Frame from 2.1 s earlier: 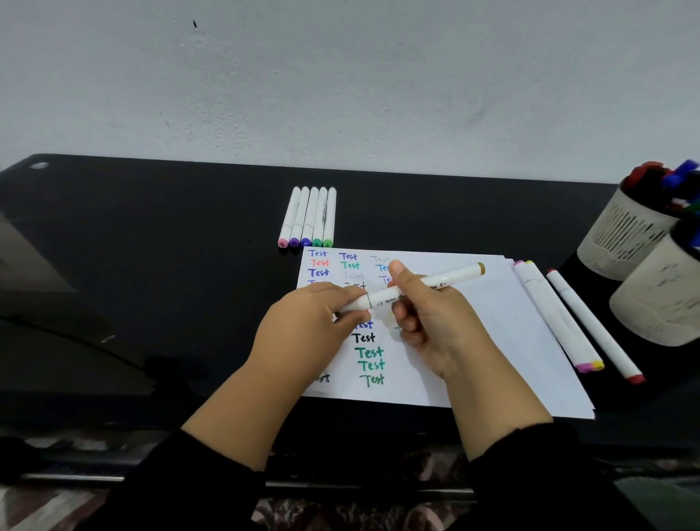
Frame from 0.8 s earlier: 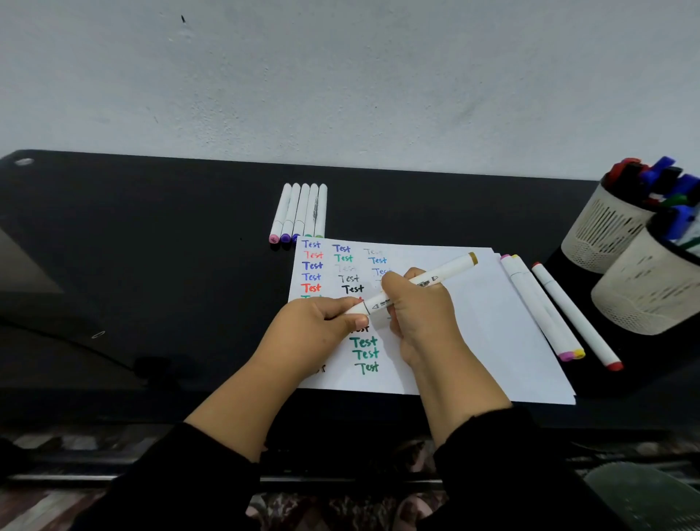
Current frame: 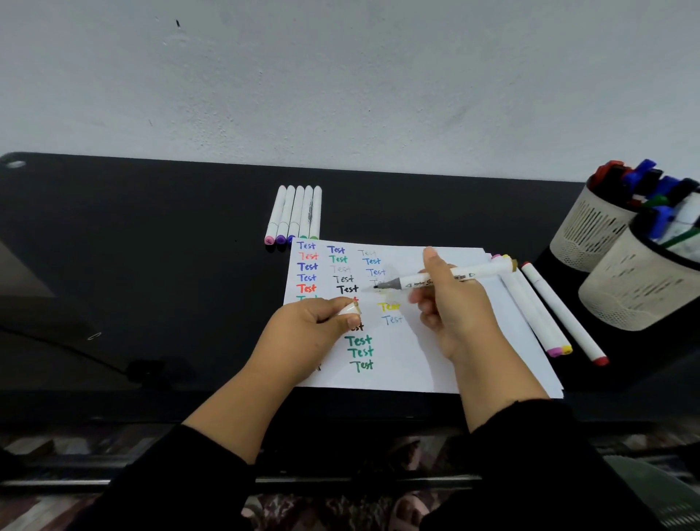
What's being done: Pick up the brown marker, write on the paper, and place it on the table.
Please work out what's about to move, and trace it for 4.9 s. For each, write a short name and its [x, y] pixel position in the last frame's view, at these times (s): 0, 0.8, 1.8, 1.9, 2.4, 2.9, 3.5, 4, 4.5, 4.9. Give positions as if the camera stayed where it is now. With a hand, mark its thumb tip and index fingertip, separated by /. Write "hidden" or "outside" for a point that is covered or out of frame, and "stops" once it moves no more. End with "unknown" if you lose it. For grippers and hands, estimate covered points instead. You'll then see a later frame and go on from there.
brown marker: [446, 276] [455, 303] [468, 302] [471, 301] [474, 300] [449, 288] [414, 284] [409, 285] [399, 297] [394, 312]
left hand: [353, 312]/[358, 299] [357, 311]/[355, 295] [357, 314]/[357, 298] [357, 314]/[357, 298] [360, 315]/[360, 296] [368, 324]/[370, 299] [368, 319]/[366, 292] [362, 318]/[366, 306] [360, 313]/[364, 294] [357, 314]/[355, 283]
right hand: [420, 251]/[416, 275] [406, 294]/[435, 314] [424, 299]/[450, 312] [427, 303]/[452, 312] [431, 301]/[457, 311] [400, 274]/[428, 295] [362, 265]/[385, 295] [377, 278]/[391, 293] [419, 270]/[441, 270] [413, 315]/[408, 300]

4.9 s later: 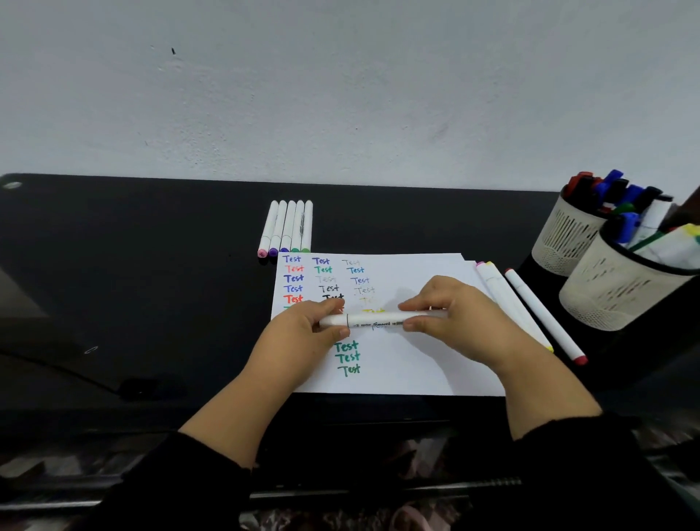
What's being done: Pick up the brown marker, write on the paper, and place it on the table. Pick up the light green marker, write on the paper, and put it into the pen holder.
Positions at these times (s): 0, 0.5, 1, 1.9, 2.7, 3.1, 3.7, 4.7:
brown marker: [383, 319] [460, 285] [490, 294] [489, 303] stops
light green marker: [307, 227] [307, 227] [307, 227] [307, 227] [309, 228] [309, 226] [348, 246] [400, 287]
light green marker's cap: [306, 243] [306, 243] [306, 243] [306, 243] [308, 247] [307, 243] hidden [350, 315]
left hand: [347, 321]/[344, 292] [353, 330]/[353, 293] [357, 334]/[352, 297] [298, 294]/[291, 262] [296, 288]/[290, 255] [295, 287]/[288, 256] [304, 284]/[281, 238] [372, 319]/[379, 302]
right hand: [401, 321]/[396, 307] [467, 294]/[475, 299] [495, 300]/[507, 305] [351, 233]/[357, 232] [327, 249]/[314, 242] [322, 241]/[311, 236] [370, 250]/[374, 240] [382, 268]/[384, 290]

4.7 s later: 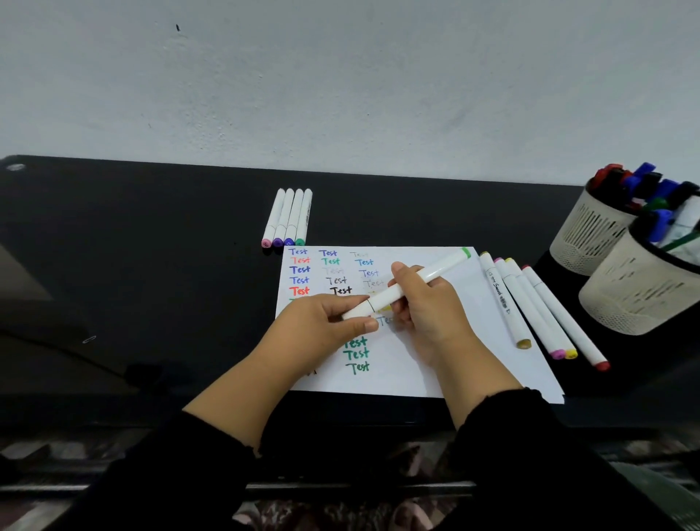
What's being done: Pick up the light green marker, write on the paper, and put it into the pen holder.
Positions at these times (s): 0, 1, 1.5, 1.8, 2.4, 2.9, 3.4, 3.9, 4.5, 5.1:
light green marker: [411, 284] [409, 279] [442, 272] [459, 279] [453, 297] [453, 300] [459, 300] [464, 299] [466, 297] [442, 283]
left hand: [380, 317]/[389, 300] [366, 310]/[374, 301] [367, 315]/[368, 301] [363, 307]/[363, 292] [364, 308]/[365, 296] [363, 309]/[363, 294] [363, 310]/[364, 296] [363, 308]/[363, 293] [365, 310]/[367, 293] [373, 322]/[376, 299]
right hand: [392, 263]/[393, 286] [389, 267]/[391, 285] [428, 254]/[423, 273] [425, 259]/[426, 275] [412, 294]/[440, 307] [412, 300]/[440, 310] [420, 299]/[445, 310] [425, 303]/[452, 310] [428, 303]/[453, 311] [389, 271]/[418, 294]

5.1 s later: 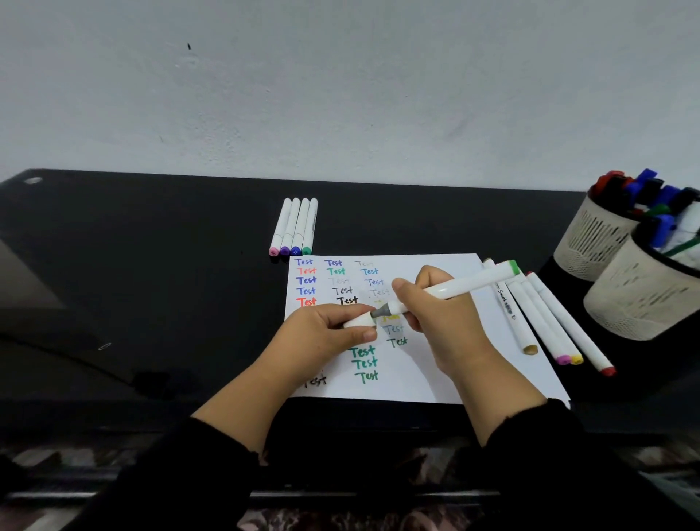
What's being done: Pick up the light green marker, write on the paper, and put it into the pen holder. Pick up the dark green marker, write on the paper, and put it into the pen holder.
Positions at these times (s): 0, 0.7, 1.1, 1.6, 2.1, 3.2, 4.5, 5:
light green marker: [447, 289] [419, 276] [416, 281] [417, 279] [496, 266] outside [697, 238] [691, 240]
light green marker's cap: [360, 322] [362, 311] [361, 312] [365, 308] [426, 276] hidden hidden hidden
left hand: [380, 327]/[382, 305] [361, 301]/[375, 299] [366, 312]/[373, 297] [369, 307]/[377, 296] [376, 336]/[387, 302] [520, 344]/[509, 300] stops
right hand: [395, 277]/[424, 300] [389, 265]/[394, 286] [390, 271]/[403, 293] [403, 257]/[400, 287] [481, 243]/[469, 261] outside [682, 235]/outside outside

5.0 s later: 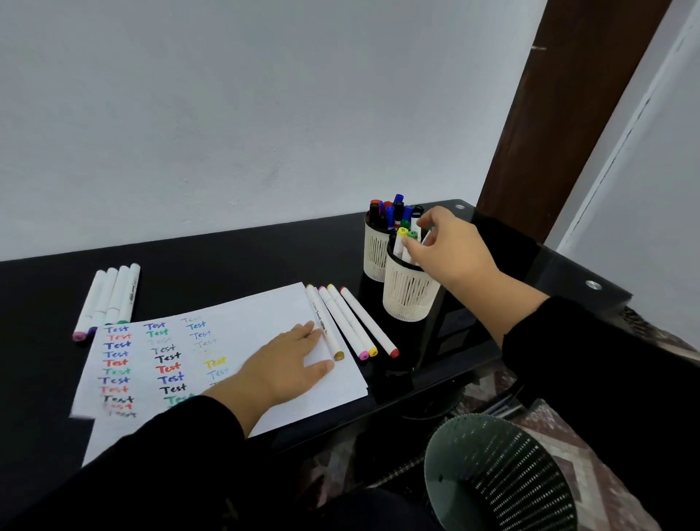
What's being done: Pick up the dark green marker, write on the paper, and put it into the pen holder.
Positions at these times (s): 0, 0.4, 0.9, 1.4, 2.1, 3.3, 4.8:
dark green marker: [129, 293] [129, 293] [129, 293] [129, 293] [132, 291] [216, 333] [217, 332]
dark green marker's cap: [125, 313] [125, 313] [125, 313] [125, 313] [133, 311] [157, 375] [160, 378]
left hand: [329, 353]/[319, 319] [267, 347]/[251, 324] [217, 363]/[188, 330] [176, 374]/[158, 329] [173, 373]/[158, 326] [169, 376]/[168, 360] [162, 378]/[171, 387]
right hand: [404, 232]/[418, 220] [314, 255]/[324, 255] [203, 305]/[213, 298] [156, 302]/[157, 295] [139, 298]/[113, 298] [238, 319]/[227, 318] [186, 336]/[193, 350]

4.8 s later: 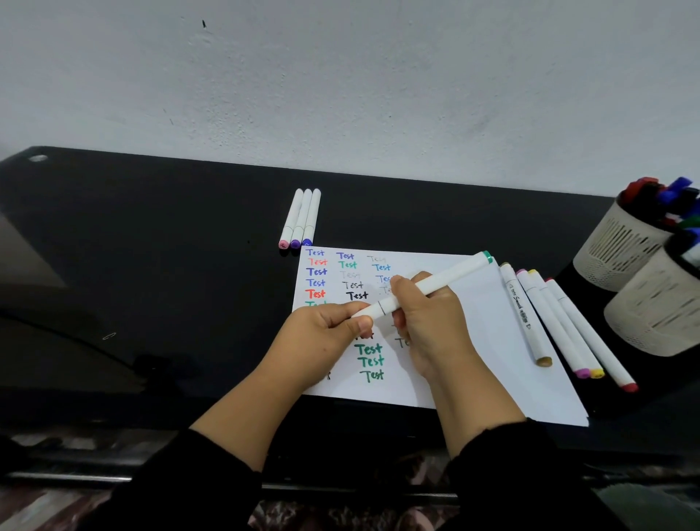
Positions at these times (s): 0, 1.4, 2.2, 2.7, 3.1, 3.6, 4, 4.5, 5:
dark green marker: [424, 286] [410, 276] [482, 283] [488, 323] [487, 325] [489, 326] [494, 325] stops
left hand: [369, 314]/[380, 328] [364, 310]/[366, 339] [370, 319]/[376, 334] [380, 323]/[379, 311] stops
right hand: [392, 279]/[404, 297] [374, 275]/[388, 293] [436, 265]/[433, 288] [436, 312]/[467, 335] [439, 316]/[463, 334] [440, 321]/[470, 339] [446, 322]/[475, 337] [451, 322]/[479, 336] [452, 322]/[482, 335]

